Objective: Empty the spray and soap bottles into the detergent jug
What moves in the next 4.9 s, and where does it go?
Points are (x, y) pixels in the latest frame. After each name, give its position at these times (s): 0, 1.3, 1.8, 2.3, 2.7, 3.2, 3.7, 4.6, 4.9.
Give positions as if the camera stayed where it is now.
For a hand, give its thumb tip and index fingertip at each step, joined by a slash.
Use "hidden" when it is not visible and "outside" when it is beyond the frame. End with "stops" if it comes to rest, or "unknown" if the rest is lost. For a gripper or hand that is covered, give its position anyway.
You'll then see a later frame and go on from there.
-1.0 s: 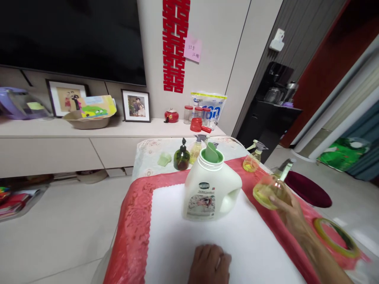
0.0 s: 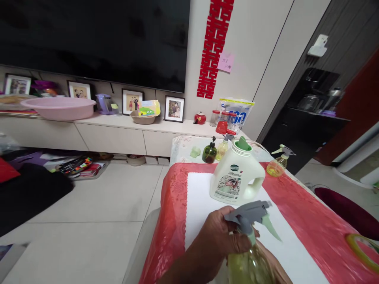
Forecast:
smooth yellow spray bottle: (249, 267) (240, 249) (243, 235) (266, 183) (279, 154) (272, 144) (266, 138) (276, 143) (286, 206)
gray and green spray head: (250, 217) (233, 203) (223, 191) (198, 177) (201, 183) (202, 185) (203, 185) (200, 185) (196, 183)
left hand: (260, 246)/(252, 225) (249, 220)/(240, 209) (241, 201)/(229, 194) (202, 179)/(200, 175) (209, 186)/(208, 184) (210, 188)/(210, 186) (210, 188)/(210, 186) (207, 187)/(206, 185) (202, 183)/(200, 182)

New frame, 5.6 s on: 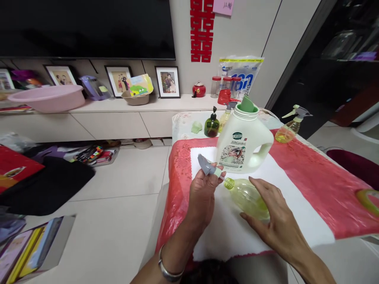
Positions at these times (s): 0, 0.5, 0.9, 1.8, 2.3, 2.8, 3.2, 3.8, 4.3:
smooth yellow spray bottle: (249, 198) (244, 199) (243, 199) (241, 204) (237, 200) (237, 202) stops
left hand: (220, 172)/(215, 166) (222, 177)/(220, 169) (225, 180)/(223, 172) (218, 173)/(223, 175) (211, 172)/(217, 173) stops
right hand: (246, 208)/(251, 179) (241, 208)/(248, 181) (240, 207)/(248, 182) (259, 211)/(254, 183) (254, 204)/(254, 186) (256, 201)/(249, 188) (256, 206)/(233, 200) (255, 204)/(232, 200) (252, 201)/(237, 195)

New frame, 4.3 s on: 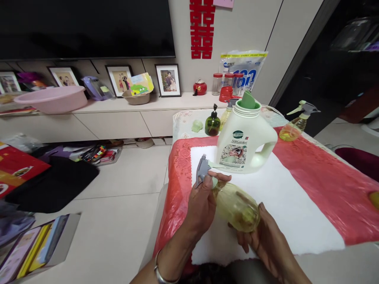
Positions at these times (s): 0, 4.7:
smooth yellow spray bottle: (236, 206) (215, 134)
gray and green spray head: (203, 170) (222, 115)
left hand: (210, 173)/(217, 175) (203, 162)/(202, 153)
right hand: (254, 204)/(238, 197) (290, 126)/(302, 125)

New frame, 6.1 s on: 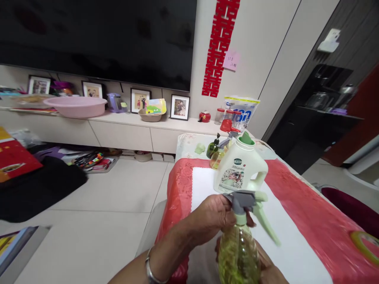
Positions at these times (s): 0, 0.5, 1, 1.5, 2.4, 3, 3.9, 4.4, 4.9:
ribbed yellow spray bottle: (238, 254) (236, 233) (243, 224) (296, 196) (271, 137) (265, 128) (293, 171) (261, 226) (242, 219)
gray and green spray head: (246, 202) (230, 185) (212, 162) (200, 169) (204, 179) (205, 180) (199, 178) (198, 178) (213, 186)
left hand: (242, 220)/(250, 212) (240, 201)/(240, 191) (230, 169)/(218, 164) (210, 171)/(205, 170) (214, 182)/(210, 184) (214, 183)/(210, 184) (207, 179)/(205, 180) (206, 178)/(203, 179) (223, 194)/(220, 187)

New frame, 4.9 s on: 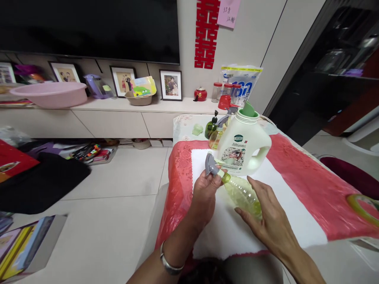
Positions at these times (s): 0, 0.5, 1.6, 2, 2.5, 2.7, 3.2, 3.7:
ribbed yellow spray bottle: (244, 196) (240, 197) (241, 209) (242, 199) (240, 198) (241, 198) (238, 199) (244, 192)
gray and green spray head: (212, 166) (211, 167) (210, 167) (203, 167) (202, 166) (203, 166) (203, 167) (201, 163)
left hand: (223, 174)/(220, 167) (224, 176)/(221, 167) (215, 170)/(223, 174) (209, 168)/(214, 171) (209, 167)/(213, 172) (210, 168)/(214, 173) (209, 167)/(214, 172) (208, 166)/(214, 169)
right hand: (241, 205)/(249, 178) (237, 205)/(245, 179) (253, 202)/(242, 188) (255, 211)/(264, 184) (247, 212)/(255, 183) (256, 204)/(246, 190) (257, 200)/(242, 196) (250, 211)/(244, 200)

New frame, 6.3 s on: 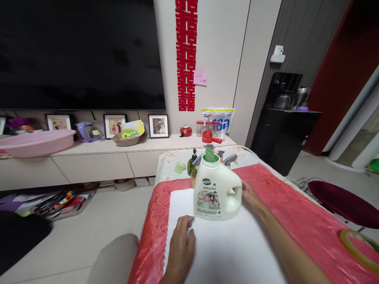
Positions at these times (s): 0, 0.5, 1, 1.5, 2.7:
left hand: (191, 230)/(195, 221) (193, 237)/(197, 223) (172, 257)/(175, 253) (173, 257)/outside (186, 258)/outside
right hand: (234, 178)/(232, 178) (248, 257)/(246, 241) outside (220, 271)/outside (210, 263)/outside

